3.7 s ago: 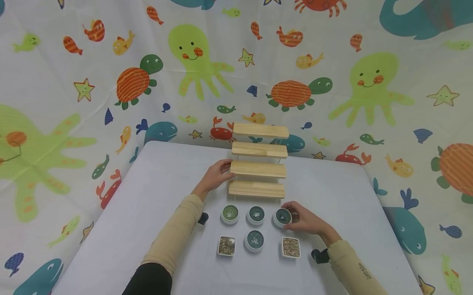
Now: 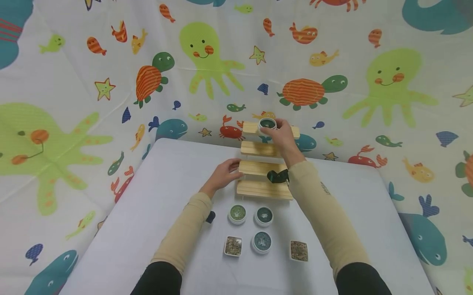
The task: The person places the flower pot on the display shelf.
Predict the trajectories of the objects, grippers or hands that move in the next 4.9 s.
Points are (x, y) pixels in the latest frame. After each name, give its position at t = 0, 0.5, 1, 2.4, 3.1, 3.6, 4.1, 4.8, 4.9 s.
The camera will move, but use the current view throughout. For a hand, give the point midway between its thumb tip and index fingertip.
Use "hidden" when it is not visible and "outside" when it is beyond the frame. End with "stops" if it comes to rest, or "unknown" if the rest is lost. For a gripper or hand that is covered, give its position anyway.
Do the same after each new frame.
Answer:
right hand: (264, 124) (260, 122) (258, 122) (274, 143) (284, 169) (290, 183) (296, 199) (295, 223) (294, 228)

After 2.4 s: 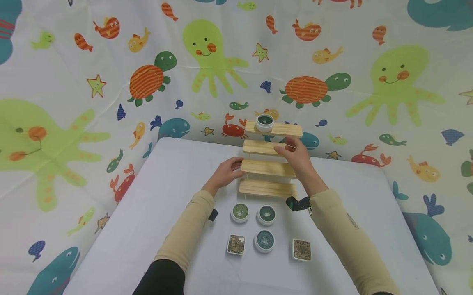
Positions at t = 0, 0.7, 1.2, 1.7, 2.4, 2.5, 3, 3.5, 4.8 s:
square white pot with brown pebbles: (302, 250) (302, 250) (302, 250) (302, 250) (302, 250) (302, 250) (302, 250) (300, 248) (299, 239)
right hand: (278, 142) (289, 168) (294, 181) (300, 196) (300, 221) (299, 225) (294, 239) (293, 246) (292, 239)

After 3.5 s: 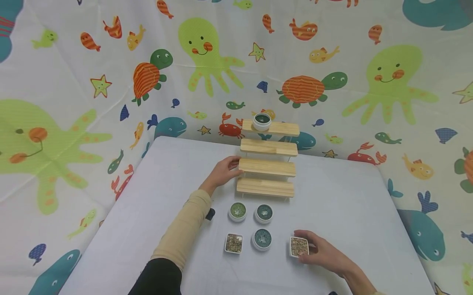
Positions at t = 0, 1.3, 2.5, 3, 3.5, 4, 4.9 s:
square white pot with brown pebbles: (299, 247) (298, 238) (298, 177) (297, 162) (297, 151) (298, 142) (290, 127)
right hand: (293, 246) (292, 238) (293, 177) (293, 161) (293, 150) (294, 140) (286, 125)

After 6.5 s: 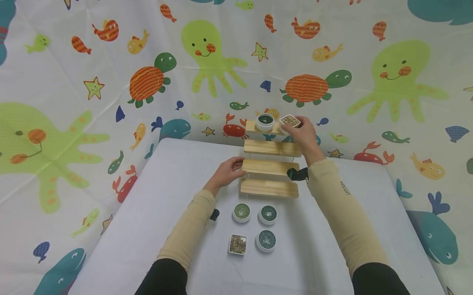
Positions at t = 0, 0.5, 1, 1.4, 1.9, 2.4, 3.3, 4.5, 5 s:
right hand: (286, 121) (294, 127) (299, 141) (293, 156) (285, 172) (278, 191) (269, 208) (265, 213) (265, 208)

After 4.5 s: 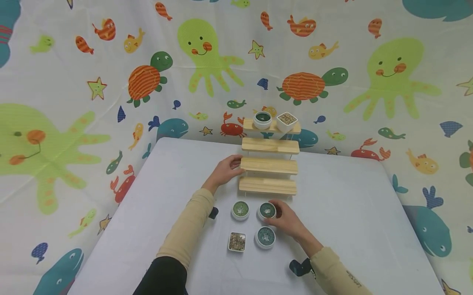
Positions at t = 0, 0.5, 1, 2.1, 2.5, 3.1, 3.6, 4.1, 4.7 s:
round white pot with teal succulent: (267, 211) (266, 206) (266, 197) (272, 167) (273, 158) (273, 150) (270, 146) (265, 143) (262, 143)
right hand: (262, 212) (262, 207) (262, 198) (268, 167) (269, 158) (269, 150) (266, 144) (261, 142) (258, 142)

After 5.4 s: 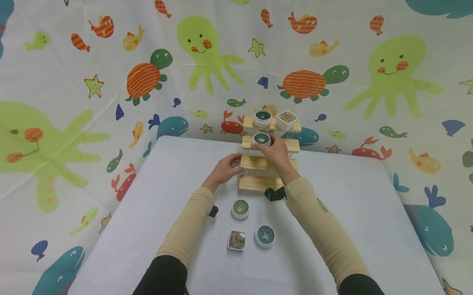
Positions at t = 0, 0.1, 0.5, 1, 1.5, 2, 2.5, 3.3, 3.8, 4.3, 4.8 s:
right hand: (257, 140) (257, 140) (258, 139) (266, 144) (269, 159) (270, 175) (271, 188) (266, 207) (263, 219) (262, 227) (259, 234)

